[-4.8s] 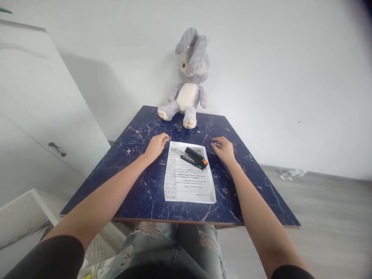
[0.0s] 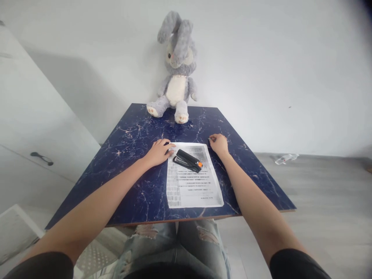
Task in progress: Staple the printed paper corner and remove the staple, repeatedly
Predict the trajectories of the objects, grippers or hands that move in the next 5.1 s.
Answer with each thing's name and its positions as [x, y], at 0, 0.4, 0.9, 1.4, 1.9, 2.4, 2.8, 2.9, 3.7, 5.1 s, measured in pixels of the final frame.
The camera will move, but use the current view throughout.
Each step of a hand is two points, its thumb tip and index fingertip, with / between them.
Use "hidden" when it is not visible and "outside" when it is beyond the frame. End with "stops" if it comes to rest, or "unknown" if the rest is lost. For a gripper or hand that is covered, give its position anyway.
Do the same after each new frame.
black stapler with orange button: [188, 160] [188, 160] [188, 160] [188, 160] [188, 160] [188, 160] [167, 155] [183, 149] [201, 156] [185, 145]
printed white paper: [193, 176] [193, 176] [193, 176] [193, 176] [193, 176] [193, 176] [193, 176] [193, 176] [173, 175] [173, 176]
left hand: [172, 151]/[175, 147] [172, 151]/[175, 147] [172, 151]/[176, 147] [147, 128]/[150, 133] [91, 125]/[96, 137] [123, 125]/[123, 132] [162, 144]/[165, 142] [162, 145]/[164, 144] [163, 143]/[165, 143] [170, 145]/[174, 144]
right hand: [211, 140]/[209, 138] [215, 136]/[213, 136] [205, 139]/[203, 139] [184, 146]/[185, 138] [138, 146]/[140, 136] [171, 145]/[172, 137] [165, 156]/[169, 154] [179, 146]/[182, 146] [196, 160]/[196, 157] [184, 150]/[185, 147]

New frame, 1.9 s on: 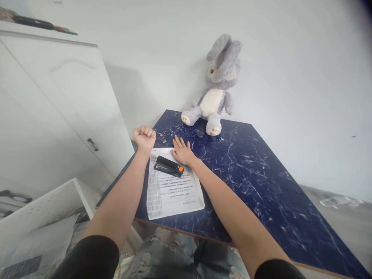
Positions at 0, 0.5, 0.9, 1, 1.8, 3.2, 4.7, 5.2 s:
black stapler with orange button: [169, 167] [169, 167] [197, 164] [214, 161] [234, 173] [217, 158] [214, 154] [212, 164]
printed white paper: [173, 184] [173, 184] [173, 184] [173, 184] [201, 186] [205, 188] stops
left hand: [139, 125]/[140, 135] [163, 128]/[162, 135] [193, 151]/[195, 150] [193, 153]/[194, 152] [194, 151]/[197, 151] [202, 155]/[205, 154] [190, 138]/[188, 140] [210, 159]/[207, 161]
right hand: [171, 150]/[173, 140] [201, 154]/[202, 146] [198, 165]/[201, 163] [215, 158]/[216, 158] [232, 177]/[229, 173] [218, 163]/[217, 159] [216, 162]/[214, 151] [211, 164]/[208, 158]

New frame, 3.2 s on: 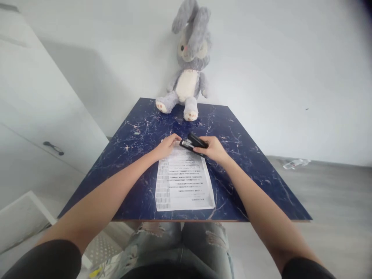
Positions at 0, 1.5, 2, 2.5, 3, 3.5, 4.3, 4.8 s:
black stapler with orange button: [195, 144] [190, 141] [188, 151] [184, 150] stops
left hand: [179, 143]/[182, 141] [164, 127]/[163, 130] [185, 147]/[183, 149] [168, 131]/[168, 138] [157, 136]/[160, 140] [152, 133]/[157, 130] [143, 137]/[146, 133] [150, 120]/[152, 120]
right hand: [194, 149]/[194, 145] [193, 148]/[190, 138] [185, 151]/[182, 145] [215, 138]/[212, 138] [195, 146]/[194, 147] [206, 137]/[204, 137] [210, 140]/[207, 137] [209, 139]/[205, 139]

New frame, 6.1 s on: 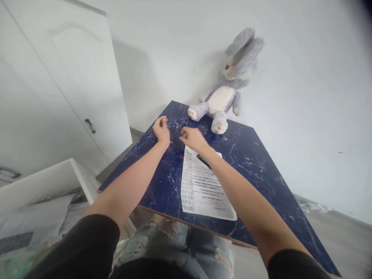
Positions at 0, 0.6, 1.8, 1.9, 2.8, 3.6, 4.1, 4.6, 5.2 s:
black stapler with orange button: [204, 160] [210, 159] [214, 167] [214, 166] [221, 165] [244, 169] [237, 173] [239, 173] [232, 172]
left hand: [165, 118]/[167, 118] [206, 154]/[204, 152] [206, 172]/[214, 159] [208, 171]/[214, 160] [203, 156]/[206, 151] [197, 145]/[203, 148] [195, 144]/[200, 146] [197, 145]/[202, 147] [196, 147]/[202, 149]
right hand: [182, 140]/[182, 139] [214, 164]/[212, 157] [218, 171]/[214, 162] [216, 170]/[213, 161] [220, 164]/[222, 163] [241, 171]/[244, 170] [234, 175]/[234, 173] [234, 176]/[233, 173] [222, 173]/[221, 158]

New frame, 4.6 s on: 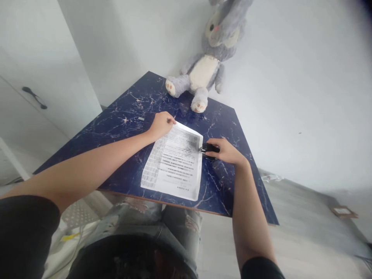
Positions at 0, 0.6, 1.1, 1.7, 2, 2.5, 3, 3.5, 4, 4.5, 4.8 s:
black stapler with orange button: [210, 150] [204, 149] [210, 151] [210, 150] [210, 149] [231, 122] [187, 140] [186, 141] [184, 135] [190, 139] [187, 139]
left hand: [170, 122]/[176, 125] [169, 125]/[176, 127] [171, 125]/[175, 128] [170, 126]/[175, 129] [169, 126]/[173, 129] [177, 132]/[181, 130] [174, 119]/[178, 124] [174, 113]/[178, 125] [173, 108]/[179, 121] [171, 112]/[175, 110] [190, 126]/[190, 122]
right hand: [205, 153]/[205, 150] [193, 150]/[194, 136] [225, 129]/[212, 131] [186, 139]/[187, 128] [212, 156]/[206, 146] [234, 123]/[235, 119] [187, 142]/[187, 135] [196, 148]/[190, 136] [191, 142]/[182, 133] [192, 144]/[190, 132] [188, 140]/[188, 128]

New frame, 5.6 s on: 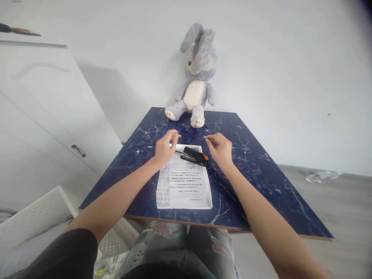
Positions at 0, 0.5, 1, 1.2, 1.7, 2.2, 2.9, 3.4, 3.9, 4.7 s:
black stapler with orange button: [194, 157] [194, 157] [194, 157] [194, 157] [194, 157] [194, 157] [190, 155] [189, 159] [188, 158] [202, 148]
small silver staple strip: [149, 147] hidden hidden hidden [173, 150] [172, 150] [167, 146] hidden hidden hidden
small silver staple strip: [205, 138] [217, 144] [219, 145] [218, 144] [218, 144] [218, 144] [217, 144] hidden hidden hidden
left hand: [177, 139]/[179, 135] [151, 146]/[152, 145] [167, 139]/[172, 138] [178, 146]/[181, 145] [178, 154]/[180, 152] [178, 155]/[179, 154] [174, 152]/[176, 148] [181, 159]/[183, 155] [181, 159]/[181, 155] [178, 151]/[179, 150]
right hand: [207, 141]/[204, 140] [219, 144]/[220, 144] [223, 142]/[224, 141] [223, 142]/[223, 142] [221, 144]/[221, 144] [220, 144]/[221, 144] [189, 161]/[188, 154] [186, 164]/[189, 162] [186, 163]/[189, 162] [198, 150]/[201, 148]

